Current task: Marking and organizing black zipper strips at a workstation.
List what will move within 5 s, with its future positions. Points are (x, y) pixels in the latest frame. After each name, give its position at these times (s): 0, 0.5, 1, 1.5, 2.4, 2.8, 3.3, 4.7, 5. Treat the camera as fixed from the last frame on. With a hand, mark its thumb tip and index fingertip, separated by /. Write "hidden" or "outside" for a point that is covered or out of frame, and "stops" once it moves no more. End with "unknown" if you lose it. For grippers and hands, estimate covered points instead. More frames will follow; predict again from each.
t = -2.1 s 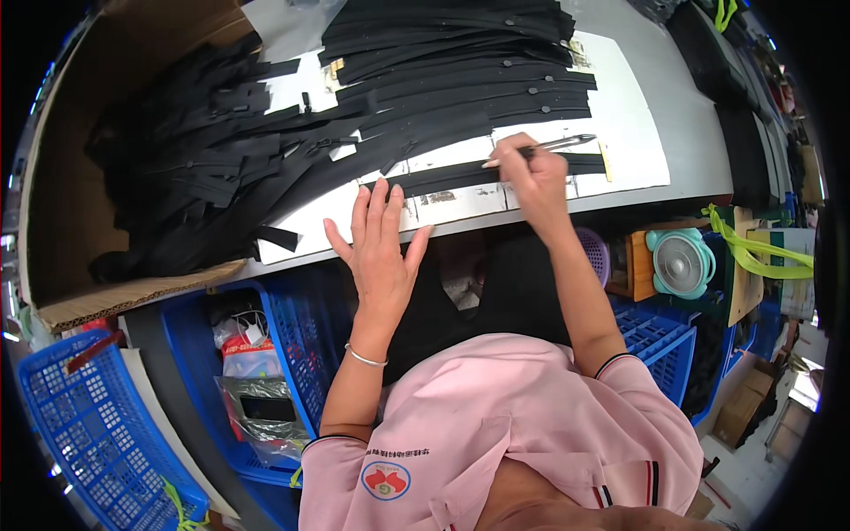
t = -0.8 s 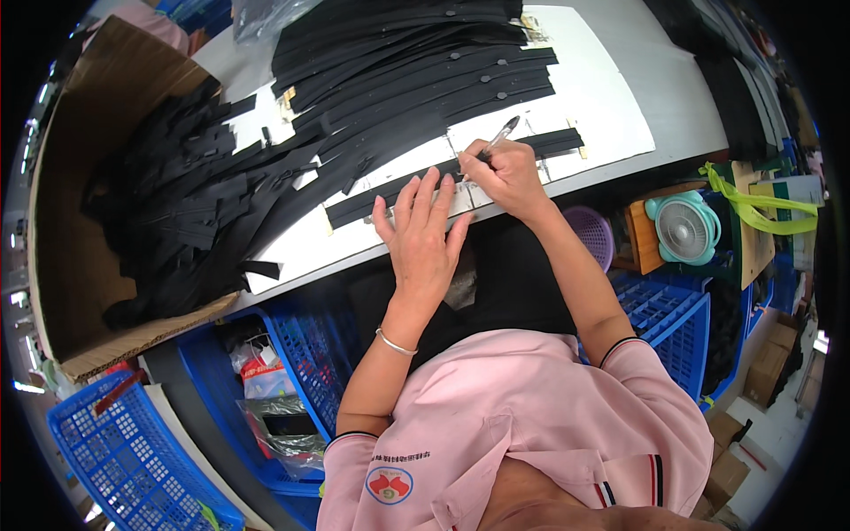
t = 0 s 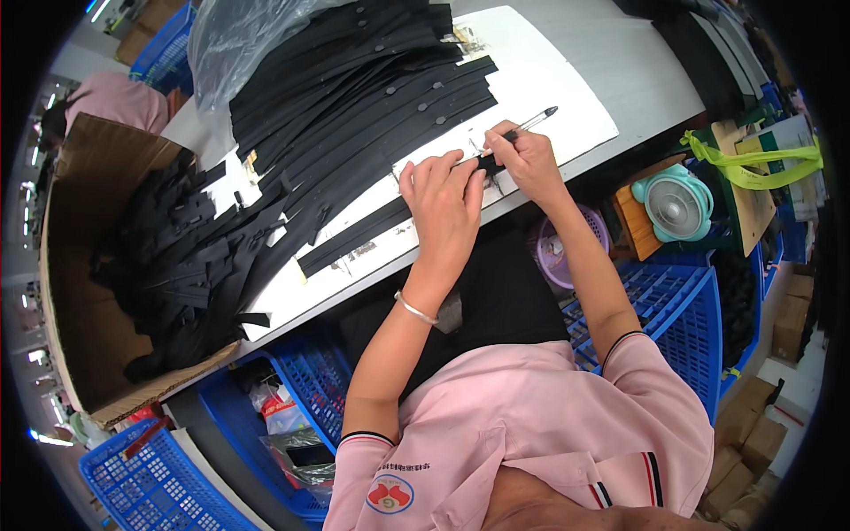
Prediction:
ballpoint pen with black grip: (515, 133) (519, 136) (531, 135) (505, 144) (504, 179) (522, 200) (544, 184) (375, 209) (373, 212)
black zipper strip: (412, 206) (411, 205) (411, 209) (386, 193) (391, 151) stops
black zipper strip: hidden hidden hidden hidden (375, 216) (394, 206) (404, 204) stops
left hand: (477, 179)/(472, 167) (477, 175)/(472, 168) (442, 183)/(433, 164) (343, 196)/(335, 198) (434, 208)/(423, 187) (427, 237)/(397, 204) (372, 263)/(335, 241) stops
right hand: (489, 135)/(487, 147) (489, 141)/(491, 154) (495, 143)/(493, 156) (463, 150)/(473, 129) (464, 158)/(467, 144) (501, 187)/(500, 164) (520, 173)/(517, 151) (351, 229)/(356, 233) (351, 234)/(357, 234)

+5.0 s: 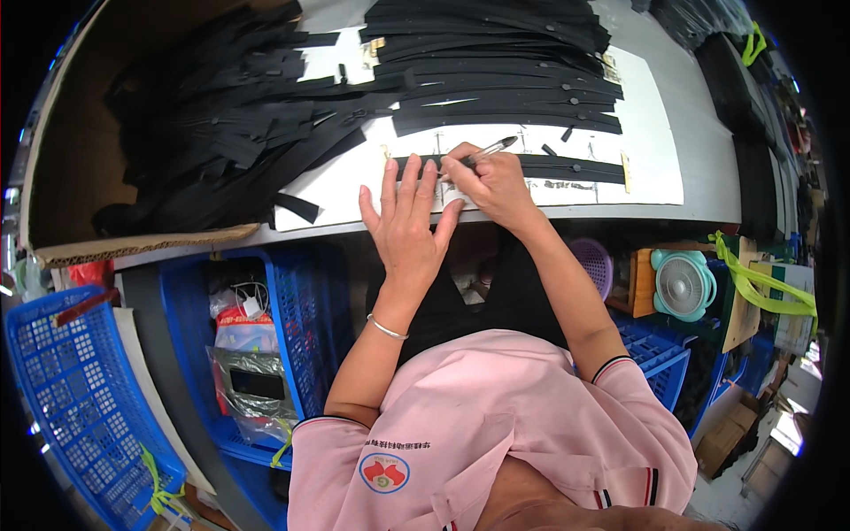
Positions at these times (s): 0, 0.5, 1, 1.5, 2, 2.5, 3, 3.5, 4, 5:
ballpoint pen with black grip: (478, 157) (565, 152) (558, 152) (557, 155) (622, 158) (619, 158) (620, 165) (630, 165) (638, 163) (621, 174)
black zipper strip: (511, 165) (509, 166) (506, 167) (507, 164) (507, 164) (502, 168) (503, 170) (501, 166) (502, 120) (499, 119)
left hand: (454, 205)/(431, 167) (451, 206)/(427, 168) (480, 197)/(467, 161) (507, 177)/(505, 168) (502, 176)/(501, 169) (572, 177)/(575, 168) (573, 177)/(574, 168) (571, 186)/(576, 162) (518, 136)/(514, 109) (525, 168)/(522, 149)
right hand: (447, 166)/(448, 170) (537, 144)/(533, 159) (530, 145)/(529, 158) (528, 154)/(530, 166) (591, 149)/(581, 159) (599, 149)/(588, 160) (597, 156)/(592, 169) (607, 160)/(598, 168) (617, 148)/(605, 154) (608, 156)/(608, 145)

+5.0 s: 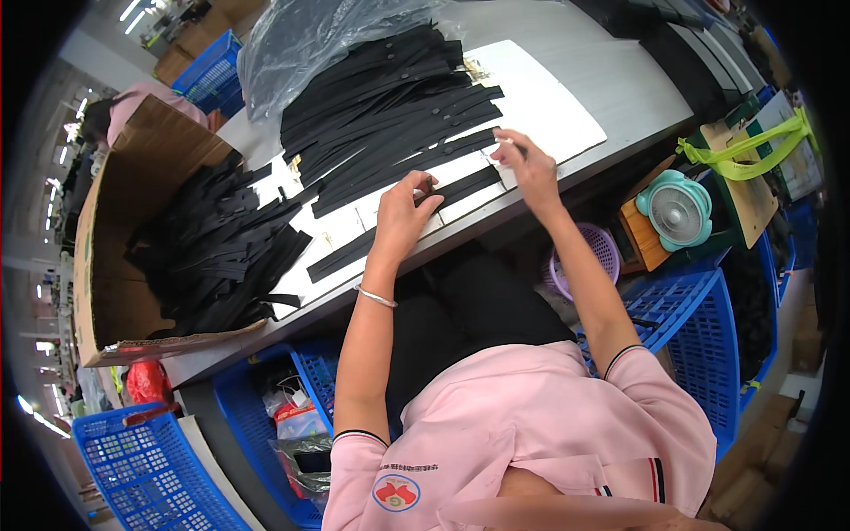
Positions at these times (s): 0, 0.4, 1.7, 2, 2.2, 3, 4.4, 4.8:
ballpoint pen with black grip: (522, 153) (532, 196) (401, 201) (399, 204) (400, 203) (465, 164) (455, 181) (524, 140)
black zipper strip: (402, 220) (412, 198) (423, 204) stops
left hand: (439, 197)/(430, 183) (424, 207)/(411, 184) (397, 254)/(365, 232) unknown
right hand: (500, 146)/(498, 136) (512, 177)/(509, 158) (374, 216)/(377, 217) (374, 219)/(378, 220) (373, 221)/(379, 224) (434, 176)/(435, 186) (433, 192)/(443, 199) (493, 147)/(489, 160)

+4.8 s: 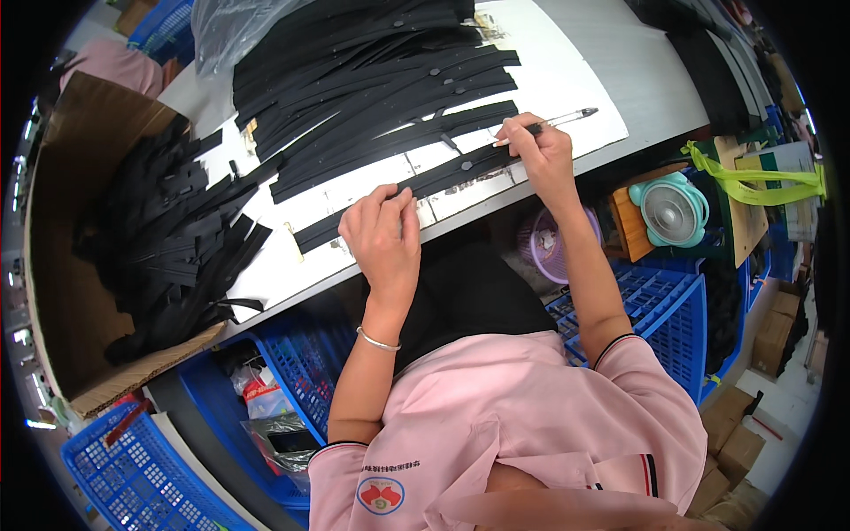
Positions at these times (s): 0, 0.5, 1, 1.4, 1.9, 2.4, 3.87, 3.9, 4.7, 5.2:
ballpoint pen with black grip: (545, 126) (531, 129) (526, 136) (531, 138) (556, 143) (555, 137) (555, 185) (557, 186) (461, 172) (386, 180)
black zipper strip: (414, 187) (411, 193) (412, 190) (413, 191) (396, 131) hidden hidden hidden hidden hidden
stack of black zipper strips: (364, 69) (364, 69) (364, 69) (364, 69) (368, 63) (346, 38) (350, 48) stops
left hand: (410, 203)/(408, 196) (479, 172)/(478, 158) (479, 171)/(481, 157) (480, 172)/(480, 159) (452, 126)/(424, 76) (406, 41)/(375, 13) (398, 194)/(399, 174) (393, 202)/(393, 181) (365, 250)/(326, 222) unknown
right hand: (506, 128)/(497, 142) (500, 130)/(497, 139) (499, 134)/(498, 145) (500, 145)/(503, 158) (518, 141)/(514, 157) (519, 137)/(513, 150) (534, 161)/(533, 137) (536, 160)/(535, 137) (417, 171)/(404, 161) (353, 196)/(356, 199)

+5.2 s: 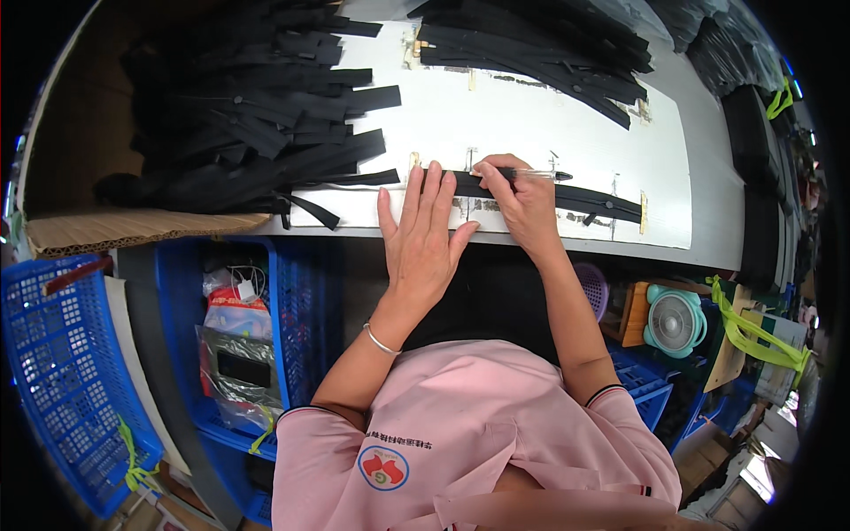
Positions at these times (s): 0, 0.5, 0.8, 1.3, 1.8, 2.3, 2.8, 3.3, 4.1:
ballpoint pen with black grip: (521, 174) (516, 178) (510, 178) (597, 184) (587, 185) (582, 187) (656, 206) (637, 200) (625, 197)
right hand: (485, 169)/(479, 172) (481, 178)/(478, 187) (479, 186)/(482, 197) (567, 176)/(557, 185) (560, 176)/(554, 184) (556, 186)/(549, 196) (632, 193)/(619, 198) (618, 189)/(608, 193) (607, 197)/(600, 203)

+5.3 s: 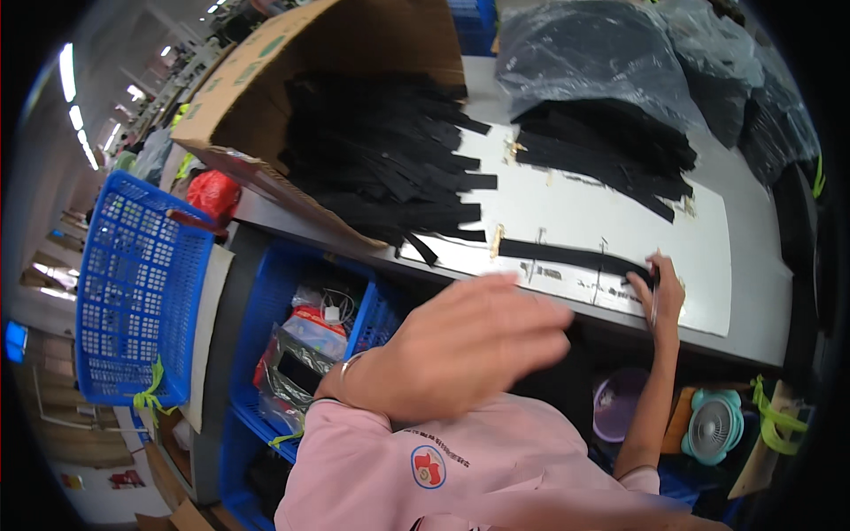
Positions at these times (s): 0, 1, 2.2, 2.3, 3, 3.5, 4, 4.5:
ballpoint pen with black grip: (655, 292) (652, 273) (673, 342) (673, 343) (581, 250) (574, 251) (573, 255) (643, 268)
black zipper strip: (579, 258) (600, 189) (614, 201) stops
black zipper strip: hidden (401, 194) (589, 268) stops
left hand: (520, 360)/(545, 345) (467, 219)/(462, 197) (537, 291)/(535, 251) (531, 290)/(529, 249) (535, 292)/(526, 248) unknown
right hand: (633, 275)/(651, 260) (647, 249)/(658, 237) (667, 316)/(674, 305) (669, 316)/(675, 304) (554, 245)/(552, 245) (549, 245)/(549, 244) (546, 257)/(546, 260) (620, 261)/(615, 265)

